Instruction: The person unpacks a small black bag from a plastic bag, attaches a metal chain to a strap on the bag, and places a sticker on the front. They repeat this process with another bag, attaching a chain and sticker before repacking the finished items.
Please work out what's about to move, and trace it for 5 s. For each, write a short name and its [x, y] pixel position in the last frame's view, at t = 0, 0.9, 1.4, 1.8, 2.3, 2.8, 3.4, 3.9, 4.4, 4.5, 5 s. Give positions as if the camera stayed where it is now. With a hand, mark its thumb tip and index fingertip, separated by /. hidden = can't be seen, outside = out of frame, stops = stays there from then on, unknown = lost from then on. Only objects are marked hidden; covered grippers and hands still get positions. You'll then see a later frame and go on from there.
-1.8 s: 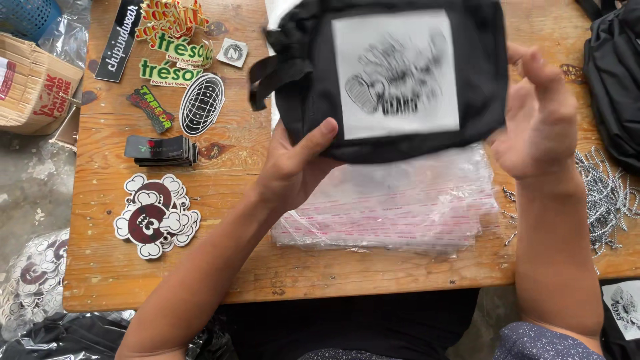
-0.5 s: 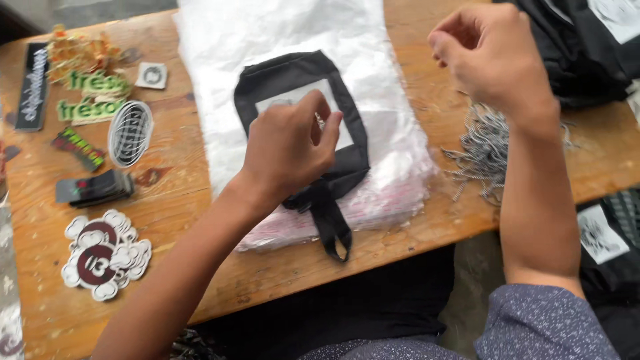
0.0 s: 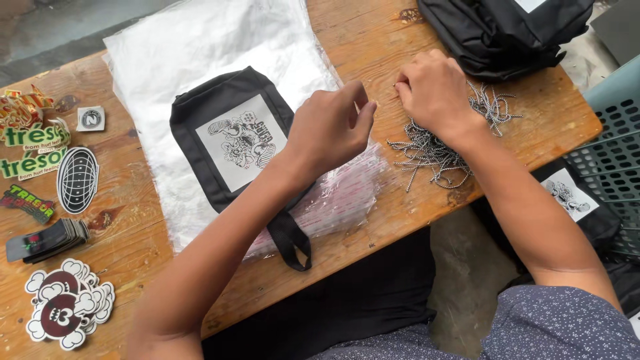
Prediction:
silver ball chain: hidden [231, 128] hidden hidden hidden [268, 121] [235, 117] [219, 134] [225, 138] [224, 138] [249, 169]
skull and crossbones tag: [60, 315] [60, 315] [60, 315] [61, 323] [70, 143] [185, 120] [208, 142] [209, 145] [201, 154] stops
left hand: [369, 109]/[361, 112] [211, 166]/[208, 176] [224, 171]/[217, 155] [197, 181]/[189, 167] [182, 178]/[171, 151] [196, 137]/[205, 133] [222, 155]/[201, 146] [226, 157]/[214, 152] [221, 158]/[218, 153] [221, 159]/[219, 154] [209, 156]/[227, 146]
right hand: [397, 86]/[402, 87] [236, 2]/[256, 14] [28, 296]/[14, 284] [77, 328]/[47, 298] [84, 111]/[107, 116] [260, 70]/[238, 71] [240, 114]/[238, 107] [226, 131]/[222, 130] [232, 133]/[231, 137] [228, 136]/[226, 130] [234, 134]/[234, 129]

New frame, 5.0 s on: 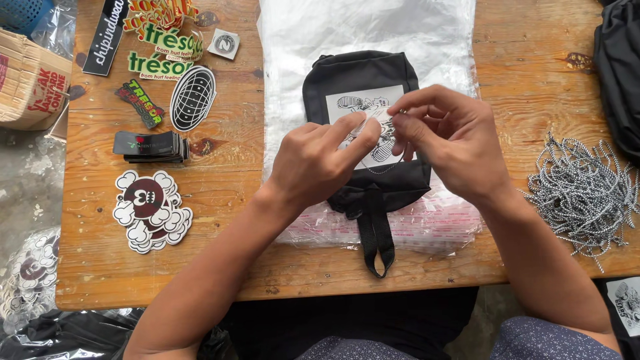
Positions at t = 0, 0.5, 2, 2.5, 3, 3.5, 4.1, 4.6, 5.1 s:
silver ball chain: [388, 160] [410, 111] hidden hidden hidden [384, 150] [403, 155] [418, 142] [399, 133]
left hand: [348, 130]/[373, 127] [354, 130]/[370, 129] [352, 165]/[345, 165] [375, 151]/[363, 177] [363, 162]/[363, 171] [356, 151]/[352, 162] [366, 127]/[351, 136] [379, 141]/[378, 145] [384, 145]/[375, 133]
right hand: [392, 119]/[393, 114] [438, 84]/[445, 87] [392, 161]/[399, 162] [385, 163]/[395, 167] [376, 161]/[391, 165] [384, 151]/[389, 154] [423, 119]/[416, 146] [410, 140]/[402, 125] [401, 126]/[406, 143]

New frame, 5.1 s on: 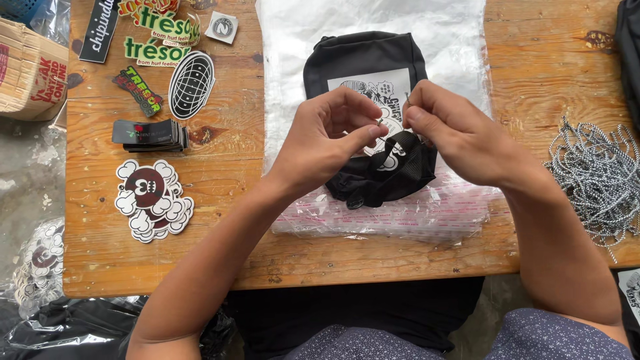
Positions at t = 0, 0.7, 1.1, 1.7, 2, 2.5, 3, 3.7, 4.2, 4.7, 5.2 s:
silver ball chain: [405, 118] [409, 123] [412, 130] [413, 103] [390, 103] [387, 127] [381, 114] [377, 112] [384, 131] [388, 129] [382, 124]
left hand: [390, 131]/[380, 119] [387, 142]/[388, 143] [385, 138]/[383, 139] [374, 124]/[376, 123] [370, 109]/[367, 108] [380, 115]/[380, 114] [379, 117]/[365, 103] [378, 116]/[359, 104] [381, 122]/[370, 116] [381, 125]/[380, 117] [382, 125]/[381, 132]
right hand: [407, 111]/[413, 129] [404, 137]/[406, 130] [397, 118]/[406, 114] [432, 86]/[425, 96] [407, 99]/[403, 84] [394, 101]/[395, 96] [387, 111]/[383, 107] [378, 123]/[377, 113] [393, 129]/[387, 124] [393, 121]/[402, 125] [388, 122]/[391, 123]

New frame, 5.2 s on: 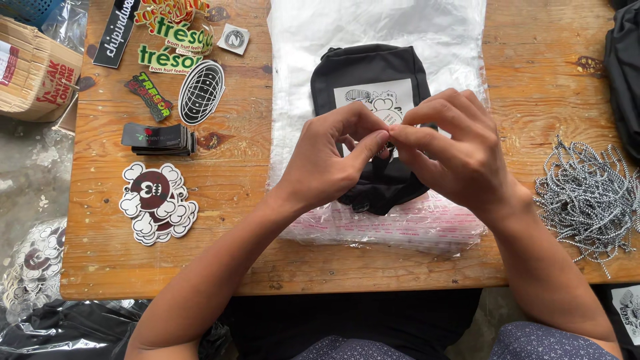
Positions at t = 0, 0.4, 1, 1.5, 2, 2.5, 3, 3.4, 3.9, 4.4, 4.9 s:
left hand: [388, 135]/[387, 142] [377, 136]/[372, 147] [392, 135]/[391, 140] [389, 140]/[388, 143] [384, 133]/[385, 134] [384, 136]/[382, 146] [387, 139]/[382, 144] [381, 128]/[380, 134] [385, 132]/[382, 140] [383, 125]/[378, 129] [383, 127]/[377, 129]
right hand: [394, 133]/[397, 134] [394, 136]/[402, 134] [398, 133]/[404, 139] [398, 134]/[399, 139] [391, 130]/[391, 128] [391, 136]/[396, 143] [394, 137]/[397, 139] [390, 128]/[397, 131] [391, 129]/[398, 134] [403, 123]/[405, 123] [402, 125]/[408, 127]

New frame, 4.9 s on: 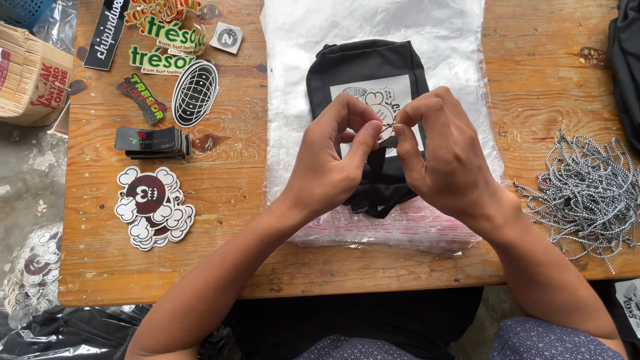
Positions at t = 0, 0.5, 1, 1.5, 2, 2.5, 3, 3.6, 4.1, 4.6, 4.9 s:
black pouch with white printed patch: [369, 120] [369, 120] [369, 120] [369, 120] [373, 121] [374, 120] [374, 120] [396, 96] [463, 156] [477, 193] [525, 196]
silver ball chain: [388, 128] [389, 133] [388, 135] [376, 176] stops
skull and crossbones tag: [378, 112] [378, 112] [378, 112] [380, 109] [358, 115] [363, 136] [363, 136] [363, 136] [463, 174] [485, 209] [542, 229]
left hand: [380, 126]/[374, 129] [374, 135]/[371, 138] [375, 131]/[372, 132] [373, 125]/[366, 136] [346, 120]/[335, 135] [350, 141]/[327, 154] [341, 117]/[306, 108] [360, 109]/[362, 85] [432, 210]/[421, 183] [361, 199]/[361, 178] [362, 161]/[364, 163]
right hand: [399, 124]/[406, 126] [407, 123]/[410, 128] [412, 106]/[417, 108] [401, 112]/[407, 108] [384, 158]/[392, 134] [392, 208]/[398, 199] [415, 118]/[445, 115] [475, 86]/[465, 52] [472, 191]/[497, 164] [508, 218]/[534, 194] [553, 231]/[572, 197]

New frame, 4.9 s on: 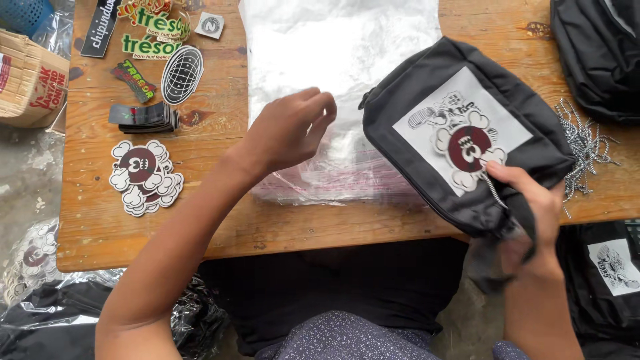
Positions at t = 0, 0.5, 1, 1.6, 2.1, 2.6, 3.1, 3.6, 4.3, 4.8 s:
black pouch with white printed patch: [465, 135] [433, 172] [410, 114] [390, 53] [380, 63] [382, 65] [373, 51] [367, 40] stops
skull and crossbones tag: [469, 149] [449, 179] [416, 117] [373, 44] stops
clear plastic bag: [342, 100] [360, 88] [371, 93] [372, 85] [369, 91] [373, 92] [371, 86] [359, 96] [358, 84] [358, 84]
left hand: [326, 119]/[328, 120] [339, 85]/[340, 91] [378, 123]/[394, 125] [337, 147]/[374, 155] [329, 191]/[341, 159] [299, 158]/[317, 149] [278, 145]/[297, 132] [352, 168]/[366, 85] [354, 122]/[341, 65] [345, 122]/[338, 83]
right hand: [488, 161]/[504, 133] [471, 196]/[473, 173] [416, 136]/[426, 124] [406, 94]/[391, 80] [399, 115]/[373, 106] [395, 116]/[396, 114] [359, 147]/[394, 111] [372, 76]/[387, 37] [352, 82]/[360, 38] [184, 80]/[186, 60]

